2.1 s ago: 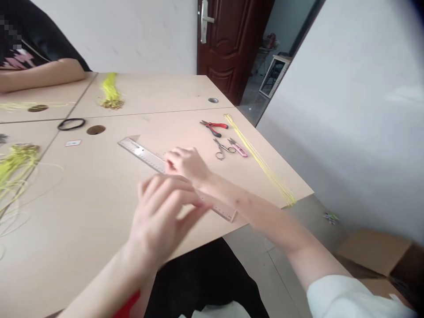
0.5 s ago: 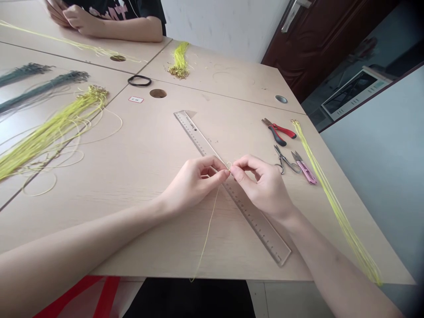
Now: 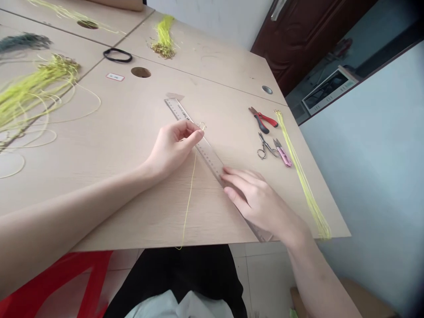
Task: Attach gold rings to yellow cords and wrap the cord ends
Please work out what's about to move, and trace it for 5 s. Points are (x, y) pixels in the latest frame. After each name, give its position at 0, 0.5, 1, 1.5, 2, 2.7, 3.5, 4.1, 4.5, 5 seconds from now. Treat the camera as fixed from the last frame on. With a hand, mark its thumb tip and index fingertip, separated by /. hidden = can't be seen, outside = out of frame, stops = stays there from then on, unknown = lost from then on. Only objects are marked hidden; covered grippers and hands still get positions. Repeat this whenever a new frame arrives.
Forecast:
clear plastic ruler: (215, 165) (229, 196) (323, 213) (281, 136) (253, 157) (253, 160) stops
yellow cord with gold ring: (192, 177) (195, 181) (209, 212) (203, 188) (203, 181) stops
left hand: (202, 134)/(201, 141) (208, 140)/(206, 145) (230, 174)/(225, 181) (213, 156)/(209, 164) (212, 157)/(207, 167) (218, 162)/(215, 170) stops
right hand: (231, 187)/(221, 177) (258, 261)/(270, 282) (293, 241)/(281, 244) (243, 151)/(251, 143) (242, 171)/(242, 158) (242, 164)/(250, 159) (245, 161)/(254, 157) stops

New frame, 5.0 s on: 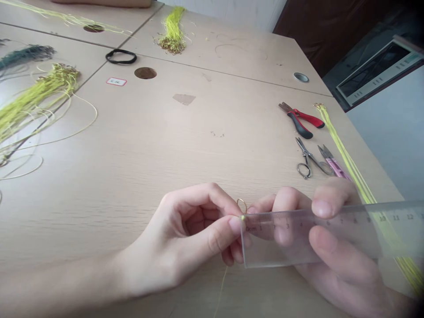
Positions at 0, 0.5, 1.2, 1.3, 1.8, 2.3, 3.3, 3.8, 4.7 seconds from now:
clear plastic ruler: (335, 234) (334, 235) (333, 235) (333, 235) (334, 234) (333, 235) (332, 235) (332, 234) (338, 186)
yellow cord with gold ring: (227, 269) (226, 270) (226, 270) (226, 270) (226, 270) (226, 271) (226, 270) (226, 270) (223, 256)
left hand: (248, 223)/(243, 239) (248, 224)/(241, 239) (247, 221)/(241, 236) (249, 222)/(241, 237) (250, 223)/(244, 239) (250, 223)/(243, 239) (253, 224)/(242, 238) (252, 225)/(244, 240) (237, 203)/(232, 219)
right hand: (314, 224)/(334, 225) (309, 224)/(332, 226) (314, 223)/(328, 224) (316, 224)/(328, 225) (315, 224)/(330, 225) (311, 223)/(322, 223) (310, 216)/(320, 217) (314, 222)/(330, 226) (314, 171)/(294, 197)

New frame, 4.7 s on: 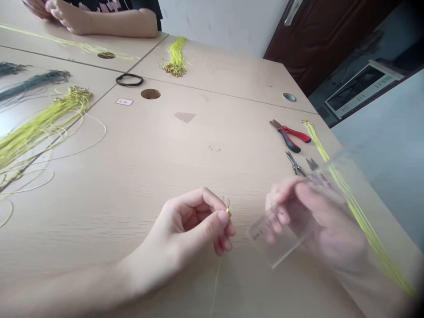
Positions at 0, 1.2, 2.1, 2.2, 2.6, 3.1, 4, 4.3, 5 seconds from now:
clear plastic ruler: (318, 199) (233, 171) (234, 180) stops
yellow cord with gold ring: (219, 262) (231, 281) (202, 272) (204, 277) outside (211, 312) outside outside outside
left hand: (232, 214)/(227, 229) (243, 221)/(235, 229) (255, 196)/(253, 204) (249, 205)/(252, 214) (250, 226)/(258, 240) (251, 230)/(262, 250) (251, 231)/(259, 252) (252, 240)/(263, 263) (253, 248)/(264, 278)
right hand: (296, 186)/(280, 209) (242, 210)/(264, 233) (278, 199)/(268, 196) (273, 208)/(263, 208) (273, 233)/(271, 239) (278, 247)/(278, 245) (280, 246)/(278, 252) (281, 245)/(285, 264) (277, 251)/(283, 267)

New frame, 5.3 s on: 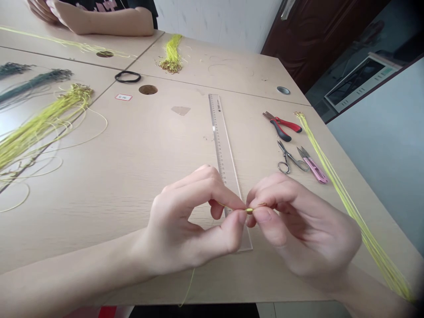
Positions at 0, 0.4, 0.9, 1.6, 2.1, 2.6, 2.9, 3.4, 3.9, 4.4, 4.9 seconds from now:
left hand: (233, 209)/(240, 224) (235, 208)/(239, 224) (239, 211)/(244, 228) (234, 208)/(251, 224) (235, 207)/(248, 219) (238, 209)/(250, 223) (237, 207)/(243, 220) (235, 206)/(240, 222) (236, 209)/(243, 223) stops
right hand: (253, 214)/(255, 221) (252, 214)/(255, 222) (253, 216)/(255, 223) (266, 202)/(262, 222) (260, 209)/(263, 231) (258, 212)/(258, 225) (259, 217)/(264, 232) (258, 218)/(252, 207) (259, 215)/(254, 217) (259, 208)/(265, 228) (257, 215)/(257, 225)

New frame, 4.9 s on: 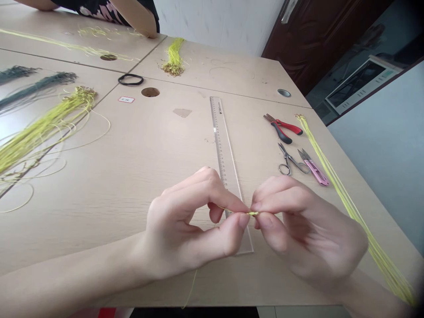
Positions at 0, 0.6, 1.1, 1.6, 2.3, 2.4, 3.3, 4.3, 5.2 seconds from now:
yellow cord with gold ring: (197, 271) (196, 273) (196, 273) (197, 273) (197, 273) (196, 273) (195, 274) (201, 241) (203, 236)
left hand: (239, 211)/(246, 225) (243, 214)/(250, 228) (242, 212)/(246, 227) (243, 215)/(247, 230) (237, 214)/(244, 229) (236, 215)/(242, 230) (235, 214)/(242, 228) (223, 193)/(227, 204) (223, 196)/(227, 205)
right hand: (257, 217)/(258, 228) (258, 218)/(258, 227) (257, 218)/(256, 224) (258, 220)/(257, 227) (255, 218)/(255, 224) (254, 218)/(253, 224) (256, 216)/(251, 221) (247, 194)/(239, 198) (246, 196)/(243, 203)

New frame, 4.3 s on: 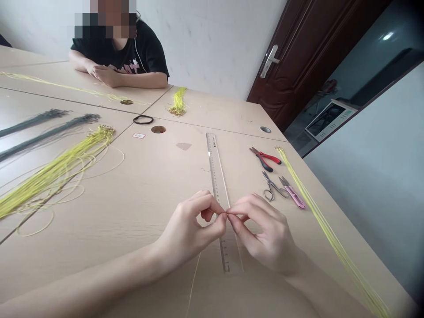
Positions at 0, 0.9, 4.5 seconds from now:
left hand: (217, 216)/(220, 224) (217, 218)/(220, 226) (222, 317)/(230, 305)
right hand: (235, 216)/(229, 219) (235, 218)/(233, 223) (203, 183)/(202, 178)

